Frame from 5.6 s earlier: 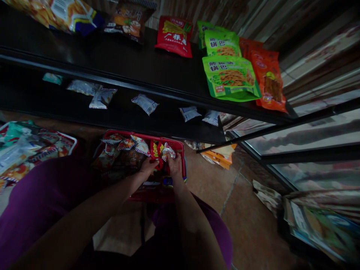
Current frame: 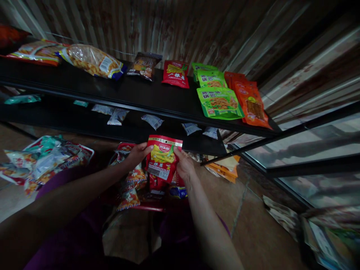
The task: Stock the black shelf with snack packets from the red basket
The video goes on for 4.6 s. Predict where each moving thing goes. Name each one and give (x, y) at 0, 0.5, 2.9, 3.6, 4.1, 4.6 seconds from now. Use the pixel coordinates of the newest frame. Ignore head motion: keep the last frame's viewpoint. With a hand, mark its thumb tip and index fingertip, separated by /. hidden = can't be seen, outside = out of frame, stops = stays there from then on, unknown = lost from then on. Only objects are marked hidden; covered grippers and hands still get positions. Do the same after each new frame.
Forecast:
red snack packet with yellow sticks picture: (163, 157) (160, 158) (154, 144) (146, 159) (143, 159) (154, 149)
left hand: (156, 148)/(156, 147) (154, 140)/(154, 147) (143, 143)/(144, 145) (135, 131)/(135, 127) (137, 137)/(135, 136) (136, 139)/(140, 138)
right hand: (172, 147)/(171, 147) (175, 144)/(173, 145) (166, 162)/(164, 157) (164, 170)/(160, 167) (165, 166)/(161, 166) (175, 159)/(174, 156)

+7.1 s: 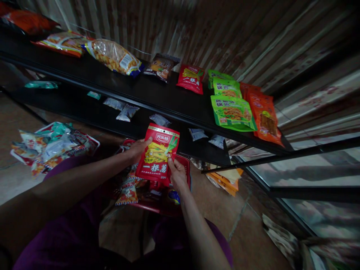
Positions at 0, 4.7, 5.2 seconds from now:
red snack packet with yellow sticks picture: (158, 154) (161, 145) (165, 150)
left hand: (155, 138)/(157, 142) (152, 145)/(150, 148) unknown
right hand: (168, 158)/(164, 157) (174, 159)/(174, 158) (179, 155)/(179, 155)

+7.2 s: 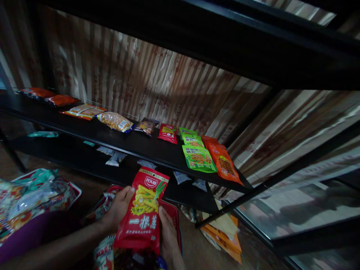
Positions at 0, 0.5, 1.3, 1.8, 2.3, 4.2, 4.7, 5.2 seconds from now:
red snack packet with yellow sticks picture: (143, 211) (168, 143) (169, 137) stops
red snack packet with yellow sticks picture: hidden (150, 222) (150, 222) (150, 222) (150, 222) hidden (146, 215) (138, 220)
left hand: (137, 188)/(137, 196) (161, 138)/(161, 140) (162, 137)/(161, 132) (162, 138)/(162, 134) (163, 138)/(163, 135) (134, 229)/(137, 233) (142, 211)/(140, 217) (138, 218)/(135, 219)
right hand: (160, 208)/(157, 206) (178, 150)/(178, 152) (177, 143)/(176, 146) (176, 141)/(176, 138) (172, 136)/(174, 136) unknown

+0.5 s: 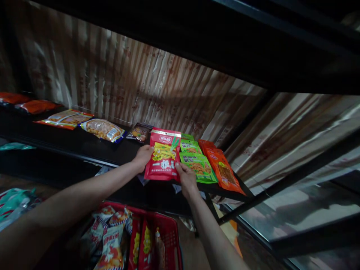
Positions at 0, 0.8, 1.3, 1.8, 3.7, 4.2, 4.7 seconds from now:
red snack packet with yellow sticks picture: (164, 155) (164, 144) (164, 144) (164, 144) (162, 147) stops
red snack packet with yellow sticks picture: (147, 244) (147, 244) (147, 244) (147, 244) hidden (142, 232) (133, 239)
left hand: (155, 148)/(155, 151) (156, 144)/(156, 138) (157, 145)/(156, 141) (158, 146)/(157, 142) (128, 260)/(131, 264) (137, 237)/(134, 242) (132, 245)/(129, 244)
right hand: (175, 162)/(174, 163) (173, 151)/(172, 153) (172, 148)/(172, 145) (168, 143)/(170, 142) unknown

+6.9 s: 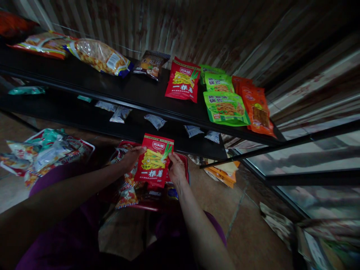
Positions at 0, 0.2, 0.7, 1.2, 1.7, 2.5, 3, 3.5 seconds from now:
red snack packet with yellow sticks picture: (154, 160) (155, 159) (155, 156) (160, 160) (153, 159) (158, 154) (161, 154) (164, 151)
left hand: (148, 150)/(147, 150) (148, 149)/(147, 148) (149, 149)/(146, 147) (154, 147)/(153, 147) (148, 142)/(147, 143) (149, 151)/(145, 151) unknown
right hand: (169, 154)/(171, 153) (169, 154)/(171, 151) (172, 151)/(173, 149) (176, 151)/(177, 150) (171, 152)/(170, 151) (170, 154)/(170, 152) (172, 153)/(173, 151) (174, 152)/(174, 151)

